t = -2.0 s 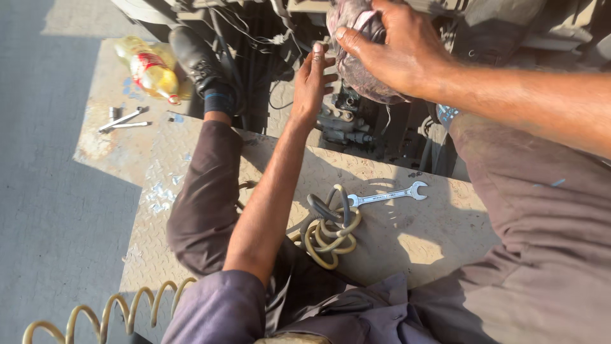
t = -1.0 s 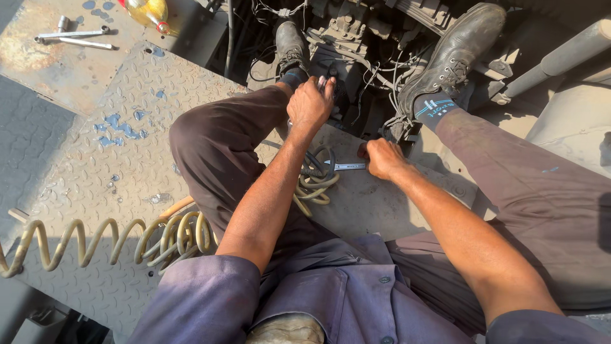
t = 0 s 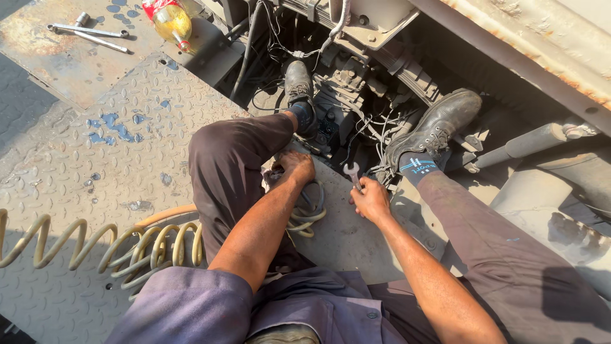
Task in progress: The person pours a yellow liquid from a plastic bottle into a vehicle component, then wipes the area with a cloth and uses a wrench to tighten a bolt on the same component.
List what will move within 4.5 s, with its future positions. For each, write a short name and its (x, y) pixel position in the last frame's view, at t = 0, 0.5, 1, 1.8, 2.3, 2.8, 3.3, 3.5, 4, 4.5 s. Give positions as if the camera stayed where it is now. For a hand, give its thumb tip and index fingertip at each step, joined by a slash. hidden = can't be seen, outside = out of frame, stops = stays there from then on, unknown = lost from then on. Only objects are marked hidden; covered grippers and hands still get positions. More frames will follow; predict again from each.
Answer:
stained pink-grey cloth rag: (278, 169) (299, 171) stops
silver open-ended wrench: (359, 186) (370, 156) (365, 167) (366, 146) (367, 142) (339, 174) (370, 166) (372, 144) (367, 133) (369, 133)
left hand: (307, 169)/(299, 158) (345, 163)/(352, 144) (345, 139)/(352, 132) (338, 141)/(338, 132) (340, 138)/(339, 130) stops
right hand: (354, 189)/(356, 187) (369, 148)/(361, 152) (353, 145)/(351, 149) (353, 138)/(355, 142) (351, 137)/(358, 141) (340, 159)/(335, 165) (360, 153)/(362, 158) (354, 139)/(362, 142) (357, 130)/(362, 131) (358, 129)/(362, 133)

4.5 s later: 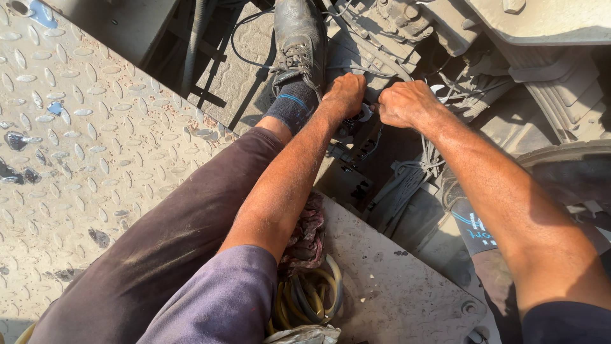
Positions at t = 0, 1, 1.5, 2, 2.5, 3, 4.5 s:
silver open-ended wrench: (399, 103) (361, 155) (363, 163) (394, 123) (360, 150) (353, 153) (408, 121)
left hand: (357, 102)/(357, 88) (355, 99)/(357, 87) (382, 82)/(376, 70) (247, 79)/(233, 57) (226, 119)/(215, 110) (225, 120)/(211, 124) (228, 119)/(218, 125)
right hand: (387, 108)/(390, 111) (364, 134)/(359, 145) (363, 142)/(359, 156) (369, 116)/(373, 118) (361, 126)/(358, 145) (357, 129)/(351, 146) (378, 117)/(389, 117)

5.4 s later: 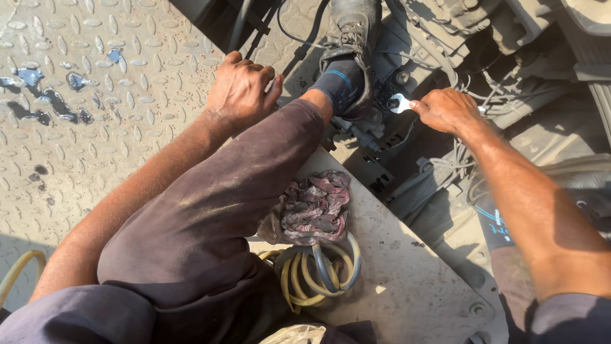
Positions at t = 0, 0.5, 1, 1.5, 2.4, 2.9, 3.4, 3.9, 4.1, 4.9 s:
silver open-ended wrench: (439, 108) (429, 122) (370, 141) (403, 158) (434, 126) (433, 128) (395, 152) (392, 149) (378, 153) (361, 145)
left hand: (278, 80)/(264, 88) (282, 79)/(265, 86) (282, 84)/(265, 92) (280, 86)/(265, 96) (283, 89)/(267, 97) (281, 89)/(265, 97) (278, 93)/(263, 98) stops
right hand: (410, 109)/(418, 113) (406, 110)/(412, 128) (381, 124)/(368, 137) (407, 137)/(393, 153) (409, 121)/(413, 120) (412, 130)/(428, 137) (395, 139)/(397, 158) (382, 143)/(391, 158) (371, 142)/(373, 153) (354, 141)/(350, 148)

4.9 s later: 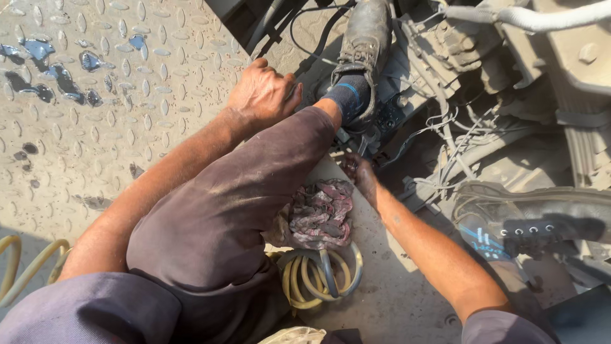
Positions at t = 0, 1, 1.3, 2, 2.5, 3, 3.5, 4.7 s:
silver open-ended wrench: (361, 153) (427, 150) (422, 147) (420, 151) (378, 161) (382, 157) (399, 161) (409, 136)
left hand: (300, 88)/(283, 94) (303, 89)/(284, 93) (303, 87)/(285, 90) (306, 89)/(290, 91) (308, 93)/(294, 93) (305, 91)/(288, 94) (305, 87)/(286, 94) (362, 78)/(353, 71)
right hand: (354, 149)/(350, 155) (415, 140)/(421, 150) (413, 139)/(416, 150) (412, 143)/(416, 162) (386, 146)/(376, 164) (386, 147)/(375, 166) (403, 161)/(400, 177) (397, 138)/(412, 145)

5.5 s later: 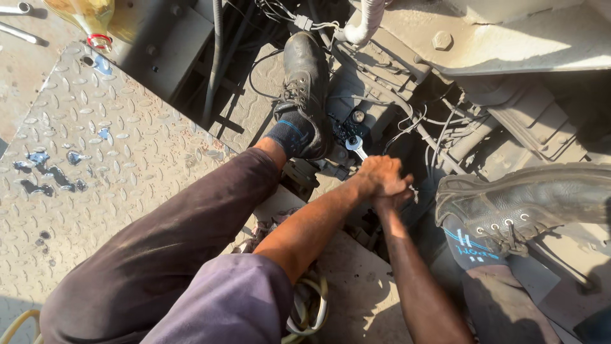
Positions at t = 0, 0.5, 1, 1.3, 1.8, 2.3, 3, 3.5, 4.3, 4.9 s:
stained pink-grey cloth rag: (260, 235) (260, 235) (278, 294) (323, 278) (351, 262) (352, 312) outside (354, 315) (387, 204) (384, 182)
silver open-ended wrench: (372, 167) (396, 159) (434, 203) (451, 222) (330, 221) (301, 260) (297, 321) (329, 265) (422, 165) (393, 147)
left hand: (411, 176)/(394, 169) (410, 173)/(400, 166) (316, 259)/(309, 225) (327, 242)/(324, 213) (334, 212)/(333, 189) (316, 284)/(322, 249) (315, 339)/(322, 294) (350, 267)/(345, 224) (385, 156)/(392, 160) (367, 157)/(374, 164)
right hand: (368, 174)/(383, 169) (375, 172)/(387, 173) (421, 203)/(414, 215) (444, 220)/(425, 226) (319, 275)/(317, 260) (346, 274)/(312, 247) outside (378, 317)/(374, 299) (420, 166)/(413, 170) (393, 150)/(397, 154)

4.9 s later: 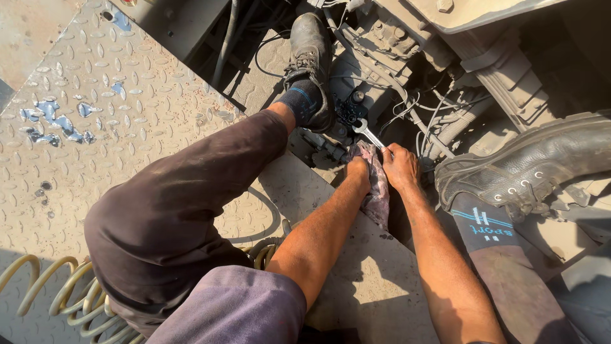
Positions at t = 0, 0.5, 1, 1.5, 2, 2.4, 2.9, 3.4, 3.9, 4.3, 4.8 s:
stained pink-grey cloth rag: (374, 182) (372, 181) (373, 182) (374, 183) (379, 169) (383, 163) (374, 151) (385, 162) (386, 175) (391, 163) (369, 175)
silver open-ended wrench: (384, 147) (381, 144) (382, 142) (378, 146) (370, 149) (372, 148) (370, 152) (375, 152) (377, 152) (377, 151) (361, 158)
left hand: (358, 158)/(365, 165) (359, 159)/(367, 169) (358, 159)/(365, 169) (358, 158)/(369, 166) (372, 146)/(381, 146) (375, 144)/(378, 144) (376, 148)/(379, 147) (382, 149)/(387, 153) (379, 144)/(388, 149) (382, 142)/(391, 145) (371, 154)/(374, 163)
right hand: (384, 150)/(387, 154) (381, 142)/(385, 146) (382, 141)/(384, 146) (377, 143)/(378, 146) (385, 148)/(381, 143) (394, 180)/(392, 179) (378, 146)/(387, 136) (385, 160)/(393, 154) (375, 161)/(385, 161) (376, 157)/(381, 158) (369, 165)/(367, 164)

